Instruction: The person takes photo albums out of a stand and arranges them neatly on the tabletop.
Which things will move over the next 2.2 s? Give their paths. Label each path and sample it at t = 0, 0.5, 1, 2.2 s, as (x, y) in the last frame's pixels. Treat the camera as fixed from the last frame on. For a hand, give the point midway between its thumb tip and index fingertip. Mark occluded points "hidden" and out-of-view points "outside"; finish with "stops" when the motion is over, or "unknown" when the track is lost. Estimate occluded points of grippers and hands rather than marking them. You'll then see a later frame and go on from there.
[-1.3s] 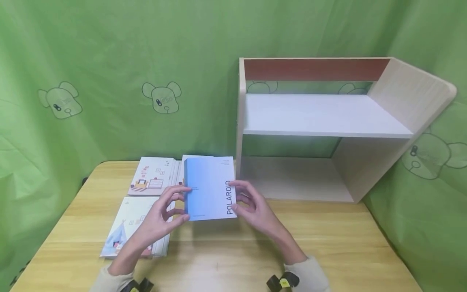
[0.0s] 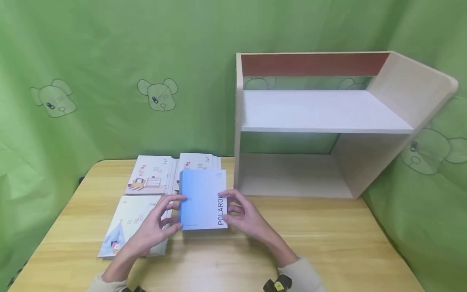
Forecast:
stack of blue Polaroid photo albums: (204, 200) (202, 205) (199, 212) (197, 219)
left hand: (197, 211) (195, 214) (194, 220) (191, 223)
right hand: (232, 206) (230, 210) (227, 219) (223, 223)

